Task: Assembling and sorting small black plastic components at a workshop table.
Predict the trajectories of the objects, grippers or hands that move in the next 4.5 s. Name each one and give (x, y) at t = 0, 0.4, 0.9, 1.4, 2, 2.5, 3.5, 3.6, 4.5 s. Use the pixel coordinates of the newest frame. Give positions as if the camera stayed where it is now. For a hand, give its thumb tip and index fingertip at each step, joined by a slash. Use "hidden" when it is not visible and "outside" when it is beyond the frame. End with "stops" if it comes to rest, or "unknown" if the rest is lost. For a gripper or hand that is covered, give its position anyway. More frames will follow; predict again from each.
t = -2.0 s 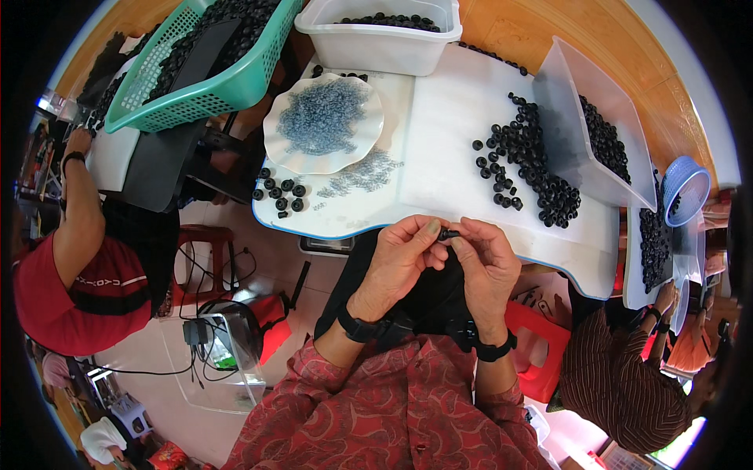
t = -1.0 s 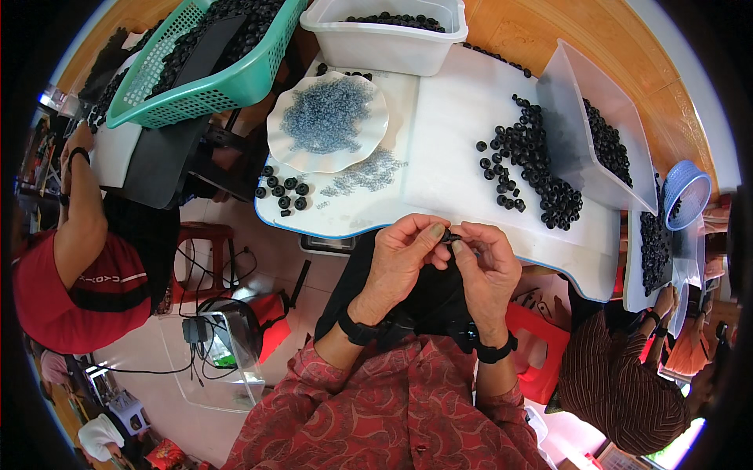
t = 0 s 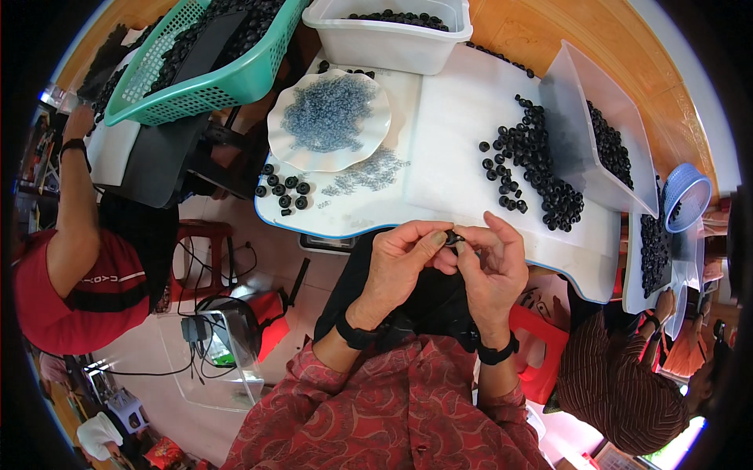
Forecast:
round black plastic cap: (449, 237) (449, 238) (448, 239) (449, 241) (440, 238) (433, 236) (430, 242) (429, 242) hidden
left hand: (438, 234)/(450, 226) (439, 236)/(449, 226) (437, 236)/(448, 228) (436, 235)/(439, 217) (440, 242)/(439, 224) (423, 234)/(439, 220) (421, 241)/(438, 229) (417, 238)/(437, 227) (428, 240)/(437, 239)
right hand: (463, 244)/(482, 218) (463, 244)/(492, 210) (458, 245)/(487, 211) (450, 244)/(482, 210) (441, 246)/(477, 210) (445, 257)/(473, 222) (400, 255)/(433, 214) (405, 257)/(437, 213) (439, 252)/(439, 241)

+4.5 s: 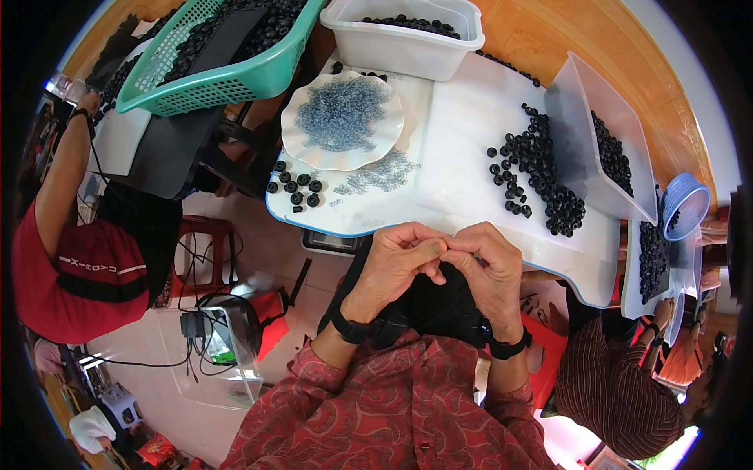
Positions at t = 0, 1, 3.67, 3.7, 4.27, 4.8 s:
round black plastic cap: hidden (443, 237) (441, 208) (441, 205) (439, 189) hidden
left hand: (437, 241)/(446, 240) (439, 247)/(443, 227) (436, 215)/(442, 202) (436, 211)/(441, 199) (434, 192)/(439, 181) (440, 197)/(443, 187)
right hand: (447, 253)/(449, 241) (456, 242)/(456, 231) (451, 216)/(451, 211) (451, 213)/(451, 207) (445, 195)/(448, 192) (448, 197)/(449, 195)

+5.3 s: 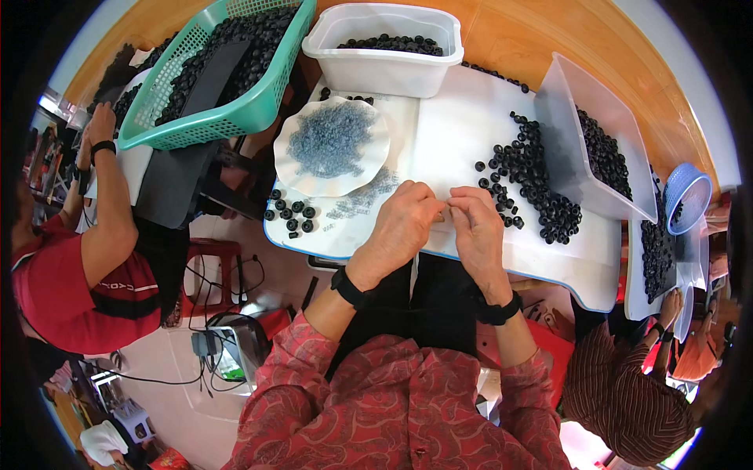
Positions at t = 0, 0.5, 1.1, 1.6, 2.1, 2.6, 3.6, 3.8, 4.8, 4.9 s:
left hand: (435, 215)/(442, 207) (442, 221)/(444, 203) (443, 228)/(445, 210) (434, 219)/(445, 205) (432, 206)/(439, 192) (432, 214)/(441, 196) (418, 51)/(423, 56) (415, 126)/(419, 128) (376, 202)/(378, 193) (374, 205)/(378, 195)
right hand: (454, 210)/(452, 202) (411, 217)/(421, 176) (408, 223)/(431, 176) (451, 207)/(455, 173) (444, 212)/(445, 199) (445, 213)/(445, 205) (437, 214)/(438, 210) unknown

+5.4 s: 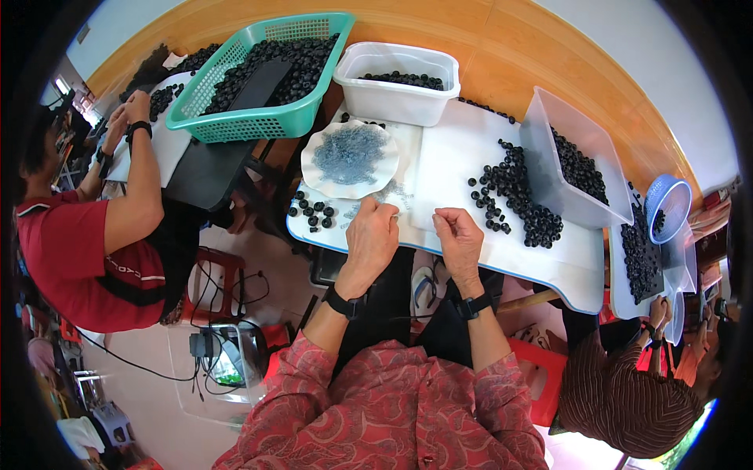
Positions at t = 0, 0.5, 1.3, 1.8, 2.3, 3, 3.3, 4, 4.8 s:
small metal spring: hidden hidden hidden hidden (422, 219) (430, 220) (429, 219) (454, 237) (485, 240)
left hand: (390, 219)/(393, 212) (397, 214)/(397, 203) (392, 215)/(392, 210) (395, 214)/(393, 210) (413, 219)/(410, 218) (425, 218)/(428, 213) (424, 215)/(429, 210) (445, 221)/(446, 227) (491, 220)/(493, 214)
right hand: (436, 217)/(438, 214) (435, 221)/(436, 217) (434, 219)/(436, 216) (434, 221)/(436, 217) (430, 223)/(429, 213) (434, 226)/(435, 217) (436, 226)/(435, 220) (461, 241)/(463, 240) (506, 246)/(505, 245)

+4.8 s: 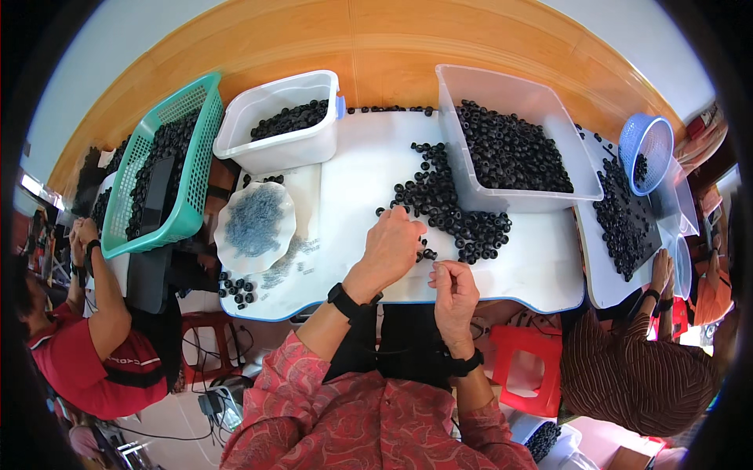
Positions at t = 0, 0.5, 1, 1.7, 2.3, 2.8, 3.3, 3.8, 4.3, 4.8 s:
small metal spring: (412, 269) (435, 263) (416, 266) (382, 270) (359, 275) hidden hidden hidden hidden hidden
round black plastic cap: hidden (414, 236) (395, 246) (376, 265) (361, 272) (364, 286) (359, 278) (358, 290) (363, 307) (364, 305)
small black plastic insert: hidden hidden (423, 243) (423, 243) (423, 243) (423, 243) (423, 243) (423, 243) (408, 254) (392, 267)
left hand: (419, 242)/(420, 233) (417, 243)/(418, 233) (392, 251)/(397, 230) (366, 268)/(376, 251) (351, 275)/(360, 260) (358, 286)/(368, 276) (350, 278)/(363, 268) (353, 291)/(365, 277) (358, 307)/(372, 300) (359, 307)/(372, 298)
right hand: (440, 268)/(440, 267) (438, 269)/(440, 268) (439, 272)/(437, 270) (393, 270)/(392, 265) (364, 274)/(365, 269) (367, 285)/(371, 282) (367, 279)/(367, 274) (376, 284)/(378, 281) (440, 242)/(447, 244) (429, 240)/(432, 235)

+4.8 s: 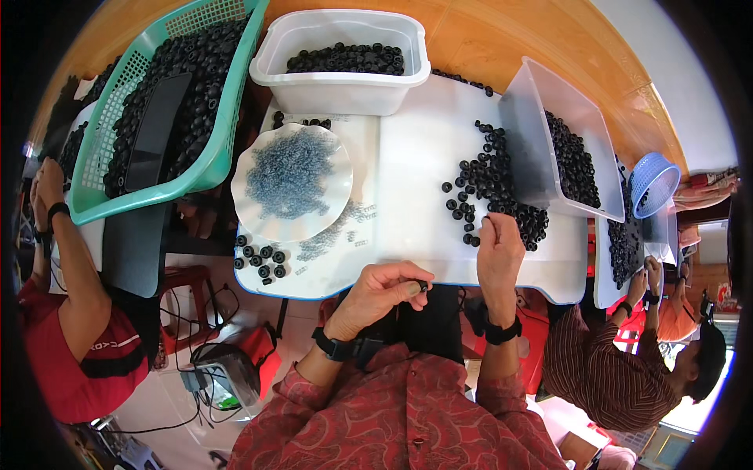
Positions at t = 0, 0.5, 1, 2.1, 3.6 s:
round black plastic cap: (422, 286) (423, 265) (426, 267) (421, 266) (417, 260)
small black plastic insert: (455, 248) (439, 260) (438, 264) (430, 267) hidden
left hand: (417, 287)/(432, 279) (414, 267)/(428, 253) (416, 268)/(430, 254) (411, 267)/(424, 253) (409, 260)/(417, 251)
right hand: (485, 224)/(488, 220) (445, 263)/(441, 250) (440, 269)/(440, 257) (432, 271)/(434, 263) (424, 265)/(426, 257)

